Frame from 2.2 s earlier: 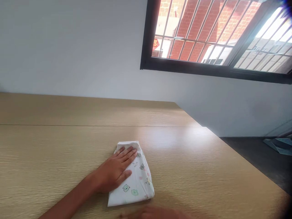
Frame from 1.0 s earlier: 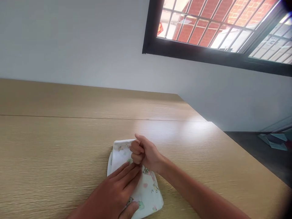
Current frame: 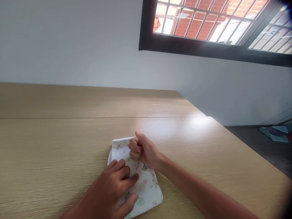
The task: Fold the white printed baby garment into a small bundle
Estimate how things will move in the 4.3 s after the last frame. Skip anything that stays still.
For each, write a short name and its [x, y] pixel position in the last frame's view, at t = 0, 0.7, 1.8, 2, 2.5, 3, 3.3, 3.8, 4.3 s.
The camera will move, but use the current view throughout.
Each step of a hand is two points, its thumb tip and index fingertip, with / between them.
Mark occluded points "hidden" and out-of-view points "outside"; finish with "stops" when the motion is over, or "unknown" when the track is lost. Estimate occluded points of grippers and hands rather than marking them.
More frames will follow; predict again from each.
left hand: [135, 194]/[139, 186] [141, 203]/[147, 202] [135, 195]/[139, 206] [133, 187]/[140, 175] [142, 215]/[143, 203] [129, 177]/[137, 168] [137, 198]/[142, 194] [135, 205]/[142, 181] [134, 191]/[136, 160]

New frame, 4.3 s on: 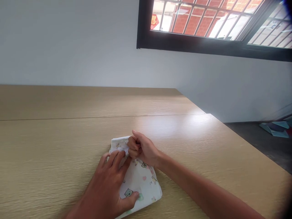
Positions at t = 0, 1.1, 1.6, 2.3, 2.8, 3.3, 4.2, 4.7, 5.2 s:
left hand: [133, 188]/[135, 157] [140, 209]/[142, 168] [128, 176]/[134, 158] [120, 176]/[132, 166] [120, 175]/[132, 166] [120, 176]/[132, 165] [121, 173]/[132, 164] stops
right hand: [133, 130]/[140, 146] [143, 128]/[152, 139] [134, 153]/[134, 152] [133, 164]/[132, 157] [138, 160]/[134, 158] [141, 159]/[133, 156] [143, 165]/[138, 169] [142, 163]/[137, 163] [140, 165]/[139, 167]

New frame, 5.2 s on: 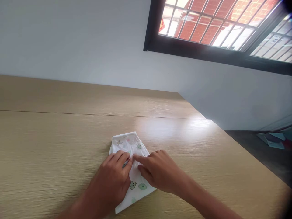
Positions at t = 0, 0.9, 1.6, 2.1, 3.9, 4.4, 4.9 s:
white printed baby garment: [132, 169] [131, 170] [131, 171] [133, 171] hidden outside outside
left hand: [125, 170]/[134, 162] [126, 164]/[128, 151] [125, 166]/[131, 155] [136, 186]/[142, 162] unknown
right hand: [142, 164]/[141, 166] [140, 172]/[147, 177] [140, 173]/[148, 178] [142, 174]/[152, 179] unknown

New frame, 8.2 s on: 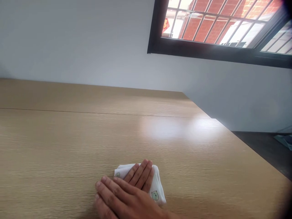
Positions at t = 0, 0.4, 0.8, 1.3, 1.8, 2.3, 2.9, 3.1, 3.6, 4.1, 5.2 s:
white printed baby garment: [140, 186] [136, 146] [134, 140] [131, 140] [130, 142] [134, 156] [133, 152] [135, 148] [136, 146] [131, 143] [133, 139]
left hand: [124, 187]/[106, 176] [152, 137]/[147, 118] [137, 147]/[147, 134] [129, 144]/[137, 133] [126, 143]/[131, 131] [128, 146]/[134, 147] [127, 141]/[133, 136] [137, 152]/[137, 135] [136, 151]/[141, 134] [132, 148]/[123, 128] [133, 147]/[132, 129]
right hand: [105, 208]/[97, 191] [120, 154]/[121, 131] [126, 142]/[128, 125] [127, 143]/[129, 127] [136, 141]/[130, 133] [128, 143]/[126, 138] [131, 135]/[134, 124] [133, 132]/[135, 123] [121, 151]/[122, 129] [130, 141]/[136, 121] [128, 140]/[135, 121]

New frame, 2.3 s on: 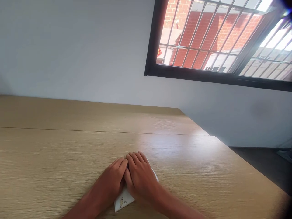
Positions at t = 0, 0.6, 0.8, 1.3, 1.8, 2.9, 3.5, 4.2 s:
white printed baby garment: [131, 184] [131, 178] [133, 174] [134, 172] [129, 167] [131, 162] [130, 160] [132, 157]
left hand: [125, 171]/[132, 172] [125, 165]/[130, 158] [136, 179]/[135, 158] [134, 177]/[139, 156] [130, 173]/[121, 148] [130, 171]/[130, 150] [127, 171]/[128, 152] [130, 175]/[131, 155]
right hand: [125, 168]/[123, 160] [129, 158]/[132, 143] [131, 154]/[133, 143] [118, 178]/[120, 151] [128, 165]/[135, 141] [126, 164]/[133, 141] [129, 158]/[135, 141] [133, 152]/[139, 138]

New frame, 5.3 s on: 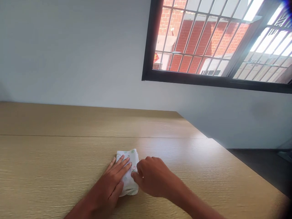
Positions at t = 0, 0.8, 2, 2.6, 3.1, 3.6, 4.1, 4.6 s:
white printed baby garment: [127, 173] [127, 175] [131, 173] [129, 176] [126, 179] [125, 168] [122, 177] [125, 173]
left hand: [121, 178]/[133, 162] [139, 198]/[135, 162] [132, 193]/[122, 158] [126, 166]/[127, 163] [119, 163]/[129, 162] [125, 169]/[125, 161] [127, 177]/[124, 173] [127, 178]/[129, 168]
right hand: [136, 171]/[143, 179] [120, 173]/[123, 154] [129, 166]/[134, 149] [126, 170]/[133, 151] [124, 175]/[131, 151] [134, 171]/[143, 146] [130, 172]/[128, 166] [132, 166]/[130, 163]

